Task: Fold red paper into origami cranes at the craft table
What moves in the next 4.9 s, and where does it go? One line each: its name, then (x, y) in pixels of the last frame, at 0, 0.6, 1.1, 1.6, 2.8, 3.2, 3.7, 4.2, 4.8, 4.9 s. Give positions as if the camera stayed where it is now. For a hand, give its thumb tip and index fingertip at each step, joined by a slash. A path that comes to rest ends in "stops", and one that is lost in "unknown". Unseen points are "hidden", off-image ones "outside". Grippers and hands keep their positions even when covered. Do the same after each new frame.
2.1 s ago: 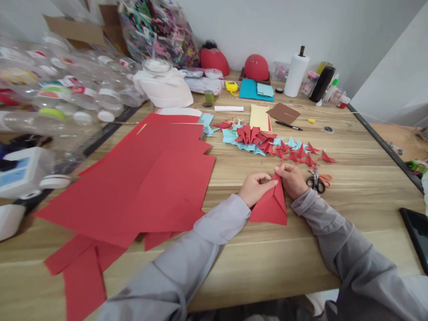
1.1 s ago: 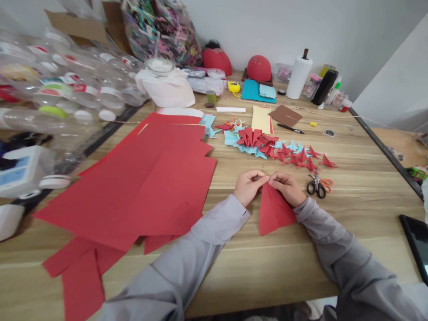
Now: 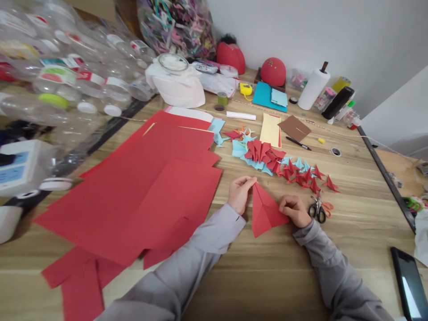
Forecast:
folded red paper: (265, 211) (265, 211) (268, 213) (267, 217) (268, 219) (268, 214) (271, 225) (272, 226) (275, 212) (276, 213)
left hand: (258, 179)/(255, 186) (258, 176)/(255, 183) (266, 183)/(261, 187) (277, 193)/(269, 198) (277, 196)/(263, 203) (269, 186)/(258, 196) (279, 196)/(263, 204) (280, 200)/(272, 201) (280, 206)/(268, 206) (280, 207)/(268, 207)
right hand: (278, 209)/(282, 213) (278, 209)/(281, 214) (275, 204)/(279, 212) (270, 205)/(269, 210) (272, 205)/(276, 213) (284, 209)/(290, 220) (264, 213)/(276, 220) (268, 216)/(273, 219) (279, 204)/(278, 210) (281, 201)/(280, 205)

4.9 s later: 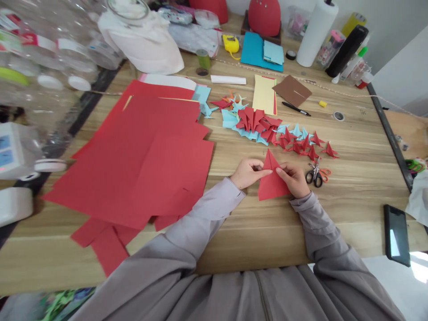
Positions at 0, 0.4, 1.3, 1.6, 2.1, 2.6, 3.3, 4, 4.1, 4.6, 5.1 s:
folded red paper: (272, 180) (278, 173) (270, 179) (269, 179) (270, 177) (269, 173) stops
left hand: (275, 174)/(264, 175) (262, 168)/(271, 172) (263, 191)/(270, 185) (262, 192)/(266, 188) (263, 191)/(267, 188) (264, 183)/(265, 184) (262, 180)/(261, 183) stops
right hand: (276, 169)/(275, 173) (287, 176)/(282, 178) (276, 192)/(270, 189) (275, 191)/(272, 190) (277, 188)/(274, 188) (276, 184)/(276, 184) (276, 179)/(277, 184) stops

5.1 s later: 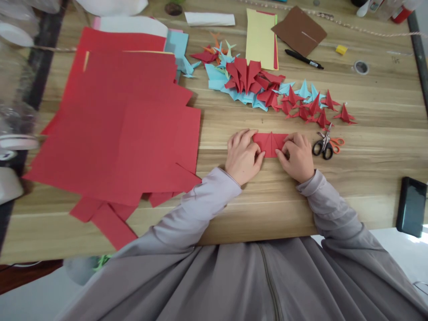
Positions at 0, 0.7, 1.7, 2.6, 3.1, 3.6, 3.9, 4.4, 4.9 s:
left hand: (263, 154)/(259, 158) (264, 155)/(272, 148) (269, 156)/(276, 143) (274, 177)/(270, 154) (275, 175)/(273, 155) stops
right hand: (277, 151)/(283, 156) (276, 151)/(275, 149) (275, 152)/(271, 147) (276, 154)/(270, 149) (277, 154)/(270, 150) (287, 159)/(279, 153) (285, 161)/(280, 159) (277, 162)/(275, 158) (277, 161)/(276, 162)

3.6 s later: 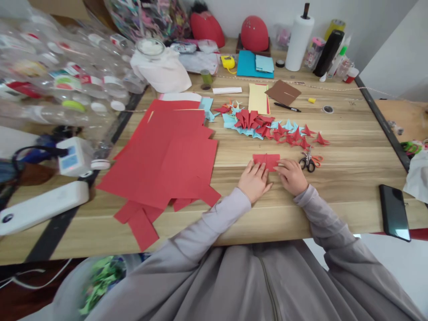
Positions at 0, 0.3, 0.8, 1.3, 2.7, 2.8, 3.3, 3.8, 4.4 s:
left hand: (272, 183)/(269, 170) (272, 184)/(268, 170) (273, 185)/(268, 169) (271, 185)/(267, 170) (259, 177)/(264, 172) (258, 175)/(263, 173) (253, 175)/(261, 175) (272, 180)/(271, 172) (276, 186)/(274, 175)
right hand: (279, 173)/(273, 169) (277, 174)/(274, 173) (271, 175)/(270, 173) (271, 174)/(270, 176) (266, 179)/(265, 172) (267, 176)/(266, 172) (274, 174)/(271, 174) (270, 178)/(269, 166) (261, 172)/(267, 158)

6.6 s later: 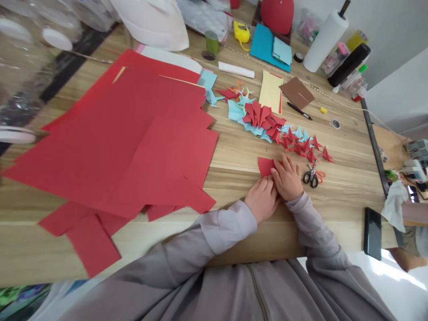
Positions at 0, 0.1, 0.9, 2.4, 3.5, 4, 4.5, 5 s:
folded red paper: (267, 167) (267, 167) (267, 164) (270, 169) (276, 177) (278, 171) stops
left hand: (281, 197)/(277, 181) (279, 197)/(275, 181) (273, 190)/(272, 170) (270, 182)/(268, 181) (273, 169)/(270, 169) (271, 167)/(269, 156) (271, 175)/(273, 165) (278, 173)/(273, 172)
right hand: (272, 170)/(273, 161) (273, 170)/(270, 162) (274, 170)/(270, 162) (282, 161)/(278, 156) (277, 177)/(271, 176) (281, 173)/(276, 170) (285, 174)/(284, 172) (279, 177)/(276, 176)

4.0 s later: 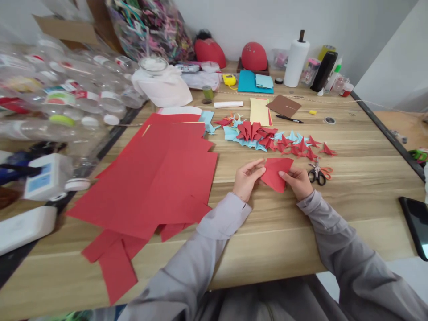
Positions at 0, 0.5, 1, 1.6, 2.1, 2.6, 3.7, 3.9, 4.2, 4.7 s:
folded red paper: (276, 173) (278, 173) (276, 170) (275, 172) (276, 181) (276, 185) (279, 191) (279, 185) (280, 188) (285, 179)
left hand: (266, 169)/(265, 161) (268, 177)/(269, 168) (273, 172)/(270, 174) (267, 168)/(267, 169) (274, 175)/(273, 177) (275, 177)/(274, 178) (280, 182)/(272, 183) (283, 186)/(275, 187) (286, 190)/(274, 191) (284, 187)/(277, 186)
right hand: (278, 173)/(275, 173) (283, 174)/(283, 172) (277, 177)/(276, 178) (274, 178)/(273, 180) (273, 177)/(273, 177) (275, 177)/(273, 179) (274, 180)/(275, 180) (276, 176)/(278, 179) (274, 178)/(278, 182) (286, 167)/(288, 171)

